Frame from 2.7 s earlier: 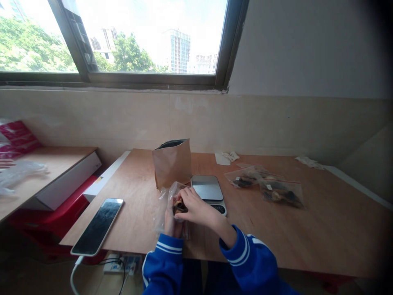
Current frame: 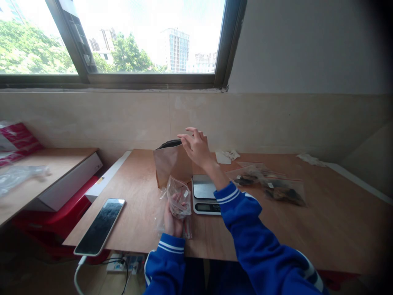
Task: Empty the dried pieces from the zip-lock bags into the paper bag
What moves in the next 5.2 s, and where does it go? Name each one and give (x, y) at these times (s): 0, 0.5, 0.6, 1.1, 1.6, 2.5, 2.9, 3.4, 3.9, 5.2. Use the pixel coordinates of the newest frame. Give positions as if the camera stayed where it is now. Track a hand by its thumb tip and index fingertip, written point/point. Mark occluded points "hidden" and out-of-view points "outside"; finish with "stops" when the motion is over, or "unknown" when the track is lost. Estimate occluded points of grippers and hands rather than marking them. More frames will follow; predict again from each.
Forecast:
clear zip-lock bag: (178, 197) (183, 197) (183, 197) (189, 193) (175, 190) (177, 191) (186, 196) (205, 179) (170, 199) (170, 209)
dried brown piece: hidden hidden hidden (191, 192) (189, 165) hidden hidden hidden hidden hidden
left hand: (172, 198)/(176, 192) (178, 209)/(179, 194) (180, 208)/(180, 194) (175, 198)/(180, 190) (171, 198)/(173, 190) (172, 199)/(176, 192) (180, 198)/(181, 191) (169, 198)/(169, 194) (159, 203)/(155, 190) (181, 201)/(178, 197)
right hand: (183, 140)/(180, 140) (182, 210)/(178, 205) (182, 213)/(179, 204) (183, 200)/(179, 195) (189, 166)/(184, 158) (175, 145)/(174, 144) (187, 183)/(189, 171) (219, 175)/(208, 168) (184, 215)/(171, 211) (240, 177)/(238, 177)

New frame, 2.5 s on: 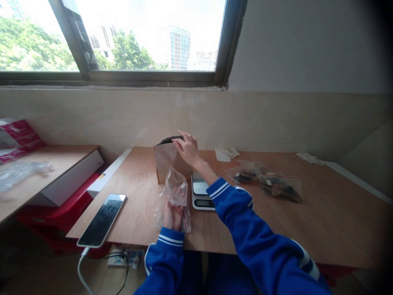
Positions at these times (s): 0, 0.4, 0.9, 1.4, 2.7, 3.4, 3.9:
clear zip-lock bag: (176, 187) (185, 191) (203, 173) (169, 193) (169, 204) stops
clear zip-lock bag: (243, 175) (243, 175) (243, 175) (243, 175) (243, 175) (197, 212) (206, 226)
left hand: (172, 195)/(176, 189) (179, 194)/(181, 188) (168, 194)/(169, 190) (159, 199)/(155, 186) (180, 196)/(177, 193) (184, 200)/(189, 198) (195, 207)/(194, 216)
right hand: (175, 142)/(173, 142) (186, 179)/(189, 168) (217, 171)/(207, 165) (183, 210)/(170, 207) (238, 174)/(237, 175) (216, 221)/(206, 227) (203, 202)/(205, 203)

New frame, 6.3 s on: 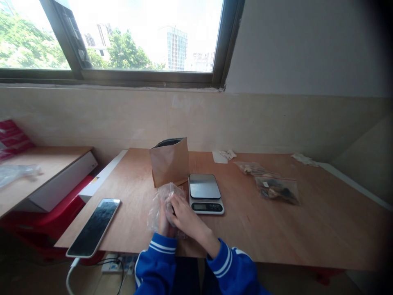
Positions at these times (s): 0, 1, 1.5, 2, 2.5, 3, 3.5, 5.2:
handful of dried brown pieces: (171, 207) (187, 128) (171, 126) (177, 135) hidden hidden hidden hidden
small dried brown piece: hidden hidden hidden hidden (183, 186) (181, 185) (184, 138) hidden
handful of dried brown pieces: hidden (174, 206) (175, 206) (172, 206) (171, 205) (170, 205) (171, 205) (178, 214)
right hand: (170, 211)/(165, 205) (181, 128)/(185, 122) (169, 130)/(166, 123) (174, 140)/(173, 129) (175, 144)/(170, 140) (188, 191)/(180, 188) (187, 139)/(182, 137) (177, 230)/(181, 219)

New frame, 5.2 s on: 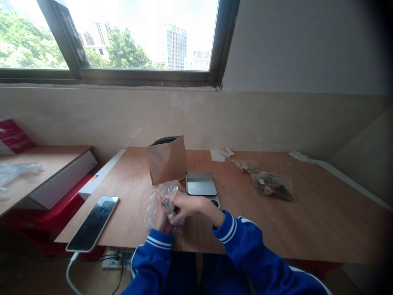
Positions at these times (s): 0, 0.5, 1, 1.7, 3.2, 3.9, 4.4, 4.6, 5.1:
clear zip-lock bag: (170, 203) (172, 204) (173, 205) (173, 204) (170, 202) (170, 203) (176, 206) (185, 193) (166, 198)
handful of dried brown pieces: (174, 211) (176, 208) (175, 206) hidden (174, 138) hidden hidden hidden hidden
right hand: (173, 226)/(177, 215) (171, 219)/(173, 213) (170, 214)/(169, 210) (170, 218)/(171, 209) (172, 141)/(168, 138) (169, 142)/(161, 137) (180, 191)/(180, 188) (195, 178)/(190, 180) (178, 210)/(164, 204)

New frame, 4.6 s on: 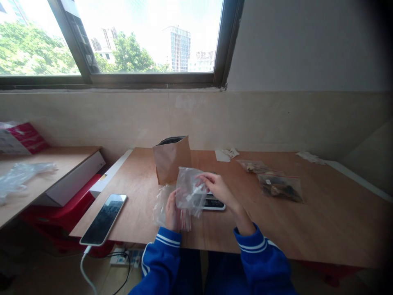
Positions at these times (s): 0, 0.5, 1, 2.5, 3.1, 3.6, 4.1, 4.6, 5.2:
clear zip-lock bag: (191, 192) (173, 194) (176, 203) (178, 203) (173, 202) stops
clear zip-lock bag: (281, 187) (281, 187) (281, 187) (281, 187) (281, 187) (281, 187) (279, 185) (209, 188) (202, 215)
left hand: (175, 194)/(180, 190) (159, 187)/(170, 188) (171, 203)/(172, 195) (166, 189)/(164, 193) (164, 187)/(167, 182) (180, 205)/(182, 192) (182, 204)/(185, 196) (185, 186)/(195, 191) (194, 196)/(194, 202)
right hand: (201, 176)/(196, 178) (184, 207)/(171, 201) (191, 190)/(186, 188) (189, 188)/(186, 189) (184, 186)/(183, 187) (211, 183)/(209, 181) (265, 185)/(269, 183) (223, 203)/(216, 201) (196, 212)/(204, 218)

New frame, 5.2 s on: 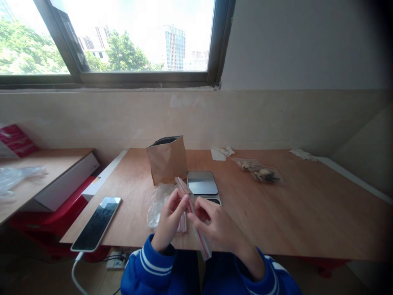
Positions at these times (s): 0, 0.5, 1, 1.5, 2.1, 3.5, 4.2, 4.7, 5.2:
clear zip-lock bag: (194, 218) (197, 226) (194, 203) (194, 219) (173, 198) (169, 192) (168, 192) stops
handful of dried brown pieces: hidden hidden (193, 199) (194, 214) (171, 204) (174, 195) (177, 184) (173, 128) (168, 142)
left hand: (188, 198)/(188, 203) (192, 202)/(188, 214) (169, 197)/(168, 211) (177, 199)/(189, 203) (165, 194)/(170, 192) (168, 191)/(173, 186) stops
right hand: (191, 214)/(198, 220) (192, 208)/(195, 221) (215, 187)/(221, 199) (200, 194)/(205, 202) (190, 194)/(186, 196) (169, 200)/(168, 185) (171, 187)/(176, 181) (168, 133)/(171, 126) (166, 144)/(161, 140)

